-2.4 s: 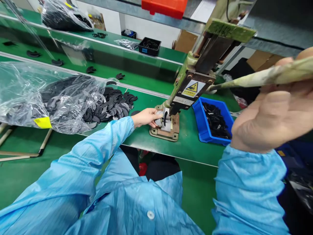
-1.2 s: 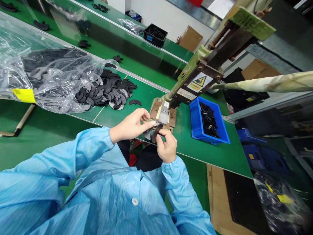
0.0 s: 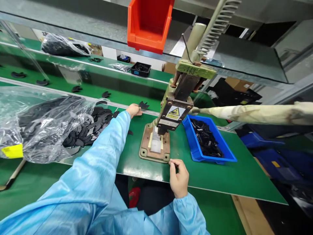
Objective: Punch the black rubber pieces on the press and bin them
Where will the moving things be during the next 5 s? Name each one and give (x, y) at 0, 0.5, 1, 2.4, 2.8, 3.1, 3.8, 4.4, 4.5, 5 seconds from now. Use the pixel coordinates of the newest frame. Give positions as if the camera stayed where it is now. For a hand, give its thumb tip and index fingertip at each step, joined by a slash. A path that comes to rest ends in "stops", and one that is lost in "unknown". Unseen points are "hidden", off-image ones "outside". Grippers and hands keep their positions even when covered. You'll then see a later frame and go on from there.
tape-wrapped press lever: (252, 114) (252, 114) (252, 114) (252, 114) (252, 114) (252, 114) (218, 133) (196, 146) stops
small black plastic clip: hidden hidden hidden (150, 174) (153, 177) (149, 145) (157, 137) stops
left hand: (145, 108)/(142, 108) (136, 143)/(138, 138) (134, 147)/(134, 143) (147, 178)/(150, 169) (153, 179)/(149, 178) (151, 147)/(148, 142) (152, 137)/(153, 138) (150, 138)/(153, 137) (143, 134)/(147, 132) (126, 135)/(127, 131)
right hand: (172, 164)/(170, 162) (171, 165)/(168, 163) (205, 144)/(208, 143) (156, 176)/(155, 171) (155, 179)/(152, 173) (190, 155)/(189, 147) unknown

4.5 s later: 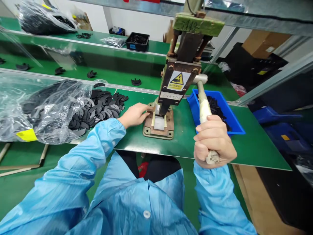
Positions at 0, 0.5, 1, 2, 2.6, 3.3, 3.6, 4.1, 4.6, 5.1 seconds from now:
black crescent rubber piece: (128, 114) (131, 112) (136, 111) (156, 117) (156, 115) (158, 117) stops
black crescent rubber piece: hidden hidden hidden hidden hidden hidden (114, 113) (131, 110) (132, 115) (134, 115)
left hand: (147, 113)/(150, 111) (129, 116)/(131, 112) (134, 114)/(134, 112) (160, 114)/(154, 113) (161, 116)/(158, 114) (106, 119)/(112, 114) (111, 122)/(118, 119) (132, 107)/(126, 110) (135, 108)/(127, 111) (137, 119)/(134, 113)

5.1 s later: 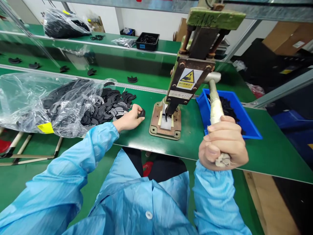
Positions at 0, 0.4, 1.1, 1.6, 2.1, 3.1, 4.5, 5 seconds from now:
tape-wrapped press lever: (217, 112) (217, 113) (216, 113) (216, 112) (215, 112) hidden (298, 54) (298, 54)
small black plastic clip: (167, 116) (167, 116) (167, 116) (167, 116) (167, 116) (162, 118) (149, 152) (139, 114)
black crescent rubber piece: (166, 117) (166, 117) (166, 117) (166, 117) (166, 117) (162, 118) (143, 152) (140, 115)
black crescent rubber piece: (141, 114) (149, 116) (160, 111) (160, 110) (161, 110) (154, 117) (137, 152) (138, 111)
left hand: (144, 118)/(142, 112) (147, 117)/(148, 114) (165, 112)/(159, 113) (166, 113)/(159, 112) (166, 114)/(158, 112) (164, 116)/(156, 117) (156, 143)/(145, 146) (148, 110)/(142, 115)

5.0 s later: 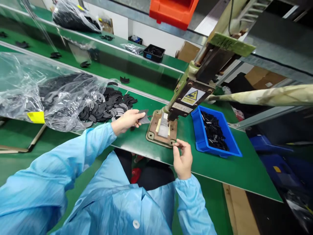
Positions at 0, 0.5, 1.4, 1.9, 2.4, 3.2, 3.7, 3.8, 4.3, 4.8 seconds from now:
tape-wrapped press lever: (262, 97) (262, 97) (262, 97) (262, 97) (262, 97) (262, 97) (262, 97) (262, 97) (255, 122) (213, 128)
small black plastic clip: (143, 118) (151, 87) stops
black crescent rubber piece: (144, 119) (151, 87) stops
black crescent rubber piece: (143, 116) (151, 87) stops
small black plastic clip: hidden hidden hidden hidden (215, 130) (153, 156) (160, 136) (160, 128) (165, 124) (165, 124)
left hand: (149, 116)/(143, 119) (155, 97)/(152, 96) (139, 135)/(139, 131) (137, 127)/(135, 122) (135, 126)/(135, 125) (153, 160)/(155, 155) (158, 139)/(157, 135) (160, 127)/(157, 126) (162, 124)/(164, 124) (145, 112)/(148, 110)
right hand: (174, 148)/(176, 141) (179, 150)/(178, 147) (211, 133)/(214, 132) (201, 120)/(204, 119) (218, 129)/(218, 127) (158, 160)/(157, 155) (189, 142)/(190, 136) (237, 130)/(244, 119) (270, 121)/(256, 124) (200, 148)/(203, 153)

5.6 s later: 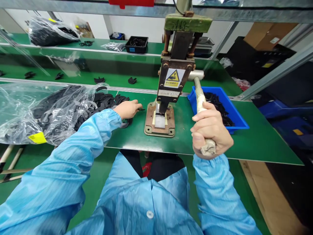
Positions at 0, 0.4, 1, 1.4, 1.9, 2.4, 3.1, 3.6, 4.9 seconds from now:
black crescent rubber piece: (140, 108) (148, 112) (157, 116) (157, 116) (160, 116) stops
black crescent rubber piece: hidden hidden hidden hidden (130, 120) (128, 120) (143, 120) (153, 112) (155, 115)
left hand: (138, 110)/(142, 108) (151, 108)/(146, 111) (163, 114)/(159, 111) (162, 114)/(157, 112) (142, 105)/(140, 104) (121, 127)/(122, 123) (146, 118)/(141, 120) (158, 112)/(153, 114) (159, 113)/(156, 116)

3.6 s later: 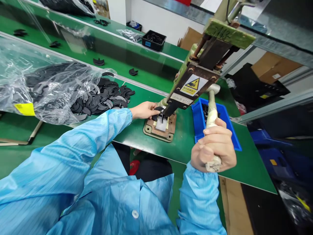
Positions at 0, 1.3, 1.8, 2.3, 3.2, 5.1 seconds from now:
tape-wrapped press lever: (212, 120) (214, 118) (290, 80) stops
small black plastic clip: (162, 117) (162, 117) (157, 120) (159, 142) (152, 144) (153, 81)
black crescent rubber piece: (162, 118) (163, 118) (157, 120) (159, 143) (149, 147) (153, 81)
black crescent rubber piece: (157, 112) (158, 115) (150, 117) (150, 141) (148, 139) (153, 81)
left hand: (163, 113)/(157, 114) (162, 115)/(159, 116) (156, 116)/(148, 119) (154, 140)/(148, 141) (153, 142)/(147, 134) (147, 87)/(145, 85)
right hand: (204, 145)/(203, 150) (215, 143)/(209, 149) (217, 114)/(244, 99) (154, 142)/(156, 141) (153, 150)/(151, 148) (179, 144)/(178, 141)

